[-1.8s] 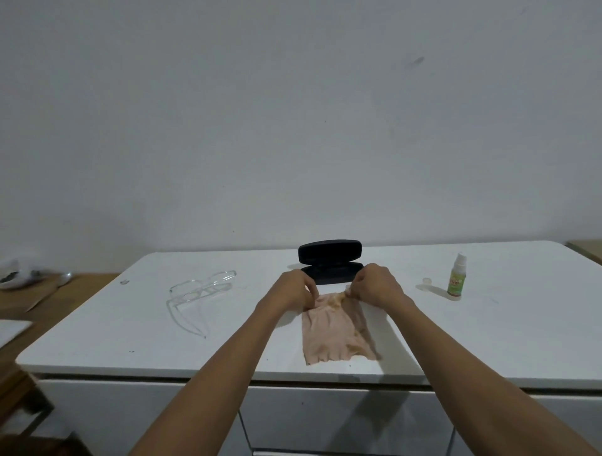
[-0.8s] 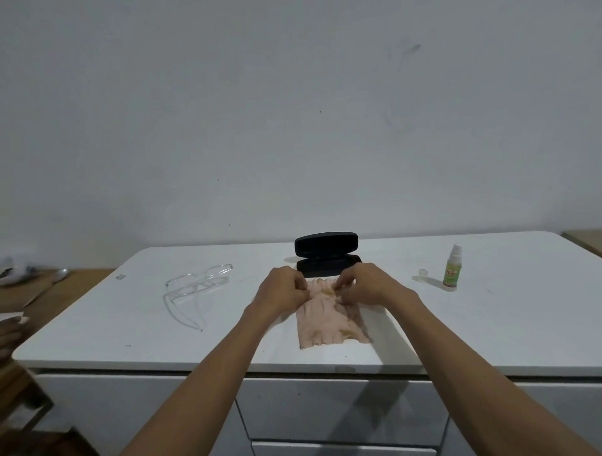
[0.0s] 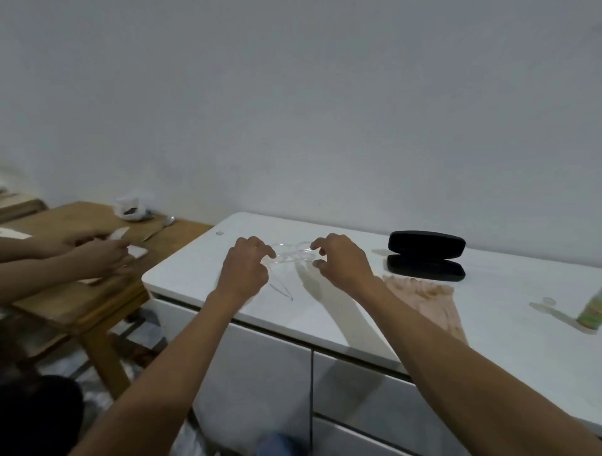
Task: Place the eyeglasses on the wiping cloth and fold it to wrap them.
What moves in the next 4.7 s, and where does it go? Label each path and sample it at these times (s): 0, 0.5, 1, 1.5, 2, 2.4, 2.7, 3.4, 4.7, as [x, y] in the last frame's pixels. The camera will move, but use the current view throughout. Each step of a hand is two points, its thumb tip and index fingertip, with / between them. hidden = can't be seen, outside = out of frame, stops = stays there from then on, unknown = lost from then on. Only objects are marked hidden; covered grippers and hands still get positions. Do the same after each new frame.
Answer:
peach wiping cloth: [428, 304] [428, 304] [428, 304] [428, 304] [428, 304] [428, 304] [423, 315] [426, 314] [431, 327]
clear-framed eyeglasses: [293, 252] [285, 251] [316, 244] [424, 273] [426, 304] stops
left hand: [256, 268]/[272, 258] [263, 262]/[264, 259] [284, 231]/[287, 226] [386, 252]/[386, 251] [394, 282]/[395, 277] [377, 275]/[389, 272] [396, 277]/[389, 282] [392, 276]/[397, 273] [392, 331]/[395, 323]
right hand: [320, 259]/[312, 244] [314, 249]/[309, 247] [355, 221]/[350, 221] [476, 258]/[463, 252] [471, 288]/[466, 288] [488, 291]/[468, 284] [451, 288]/[452, 290] [475, 287]/[454, 282] [475, 337]/[474, 334]

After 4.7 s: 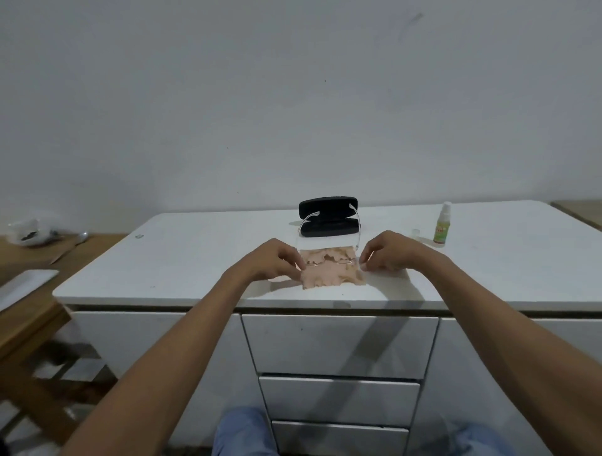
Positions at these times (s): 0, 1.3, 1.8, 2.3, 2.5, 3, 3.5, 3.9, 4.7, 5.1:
peach wiping cloth: [330, 268] [329, 255] [326, 258] [326, 258] [326, 258] [326, 259] [325, 258] [324, 257] [329, 216] [328, 219]
clear-framed eyeglasses: [330, 256] [329, 251] [328, 251] [327, 251] [326, 253] [323, 254] [324, 252] [323, 252] [330, 211] [328, 215]
left hand: [301, 279]/[303, 272] [307, 245]/[299, 246] [298, 243]/[296, 234] [305, 247]/[312, 240] [303, 249]/[312, 245] [295, 254]/[302, 247] [311, 270]/[311, 246] [308, 265]/[311, 245] [319, 223]/[319, 206] [317, 226]/[316, 208]
right hand: [364, 268]/[363, 266] [352, 241]/[348, 241] [355, 234]/[358, 228] [354, 232]/[353, 230] [352, 232]/[350, 230] [342, 244]/[333, 241] [338, 267]/[336, 247] [340, 267]/[334, 244] [346, 223]/[342, 204] [345, 225]/[340, 206]

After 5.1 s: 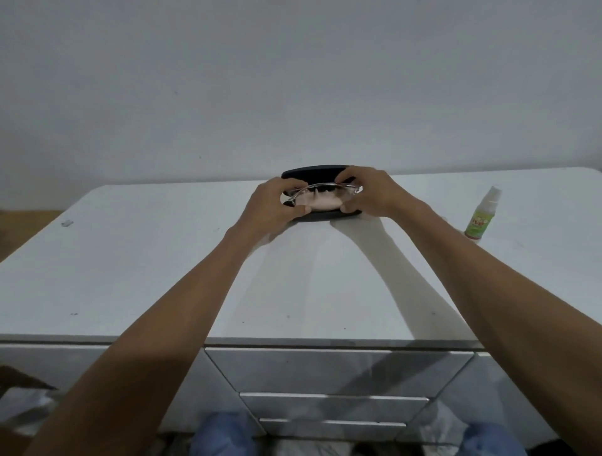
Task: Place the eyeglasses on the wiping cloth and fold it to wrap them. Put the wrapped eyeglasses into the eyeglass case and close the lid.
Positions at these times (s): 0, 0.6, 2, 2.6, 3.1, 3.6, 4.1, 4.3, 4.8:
black eyeglass case: [321, 193] [321, 193] [321, 193] [321, 193] [322, 195] [323, 204] [322, 205] [321, 205] [319, 201]
left hand: [308, 210]/[306, 185] [293, 208]/[299, 200] [295, 214]/[298, 213] [291, 199]/[287, 200] [294, 170]/[298, 181] [293, 204]/[293, 194] [293, 219]/[292, 199] [291, 227]/[286, 196] [289, 225]/[279, 190]
right hand: [345, 209]/[339, 181] [353, 199]/[337, 193] [358, 214]/[347, 215] [358, 194]/[350, 190] [346, 165]/[343, 172] [349, 198]/[347, 192] [349, 206]/[345, 195] [341, 207]/[336, 185] [341, 189]/[333, 180]

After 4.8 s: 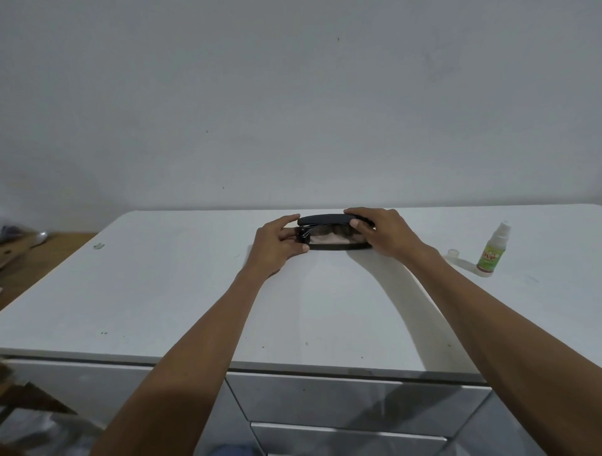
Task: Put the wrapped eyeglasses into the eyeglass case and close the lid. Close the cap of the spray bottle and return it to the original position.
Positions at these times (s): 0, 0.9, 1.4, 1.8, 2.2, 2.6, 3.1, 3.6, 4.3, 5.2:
black eyeglass case: [334, 231] [332, 236] [336, 215] stops
small spray bottle with green label: [493, 249] [493, 249] [493, 249] [493, 249] [493, 249] [493, 249] [496, 250] [494, 247] [493, 250] [399, 201]
small clear bottle cap: [452, 254] [452, 254] [452, 254] [452, 254] [452, 254] [452, 254] [457, 256] [489, 207] [505, 222] [402, 181]
left hand: [306, 253]/[296, 220] [319, 248]/[311, 228] [319, 232]/[317, 209] [323, 224]/[318, 200] [326, 221]/[320, 196] [410, 224]/[407, 202] [456, 271]/[470, 253] [497, 214]/[492, 203] [507, 231]/[514, 224] [364, 240]/[325, 223]
right hand: [356, 221]/[347, 212] [350, 250]/[348, 230] [355, 228]/[354, 205] [353, 223]/[354, 201] [366, 218]/[363, 201] [450, 188]/[452, 169] [493, 250]/[515, 229] [496, 247]/[498, 244] [494, 250]/[495, 244] [399, 206]/[400, 198]

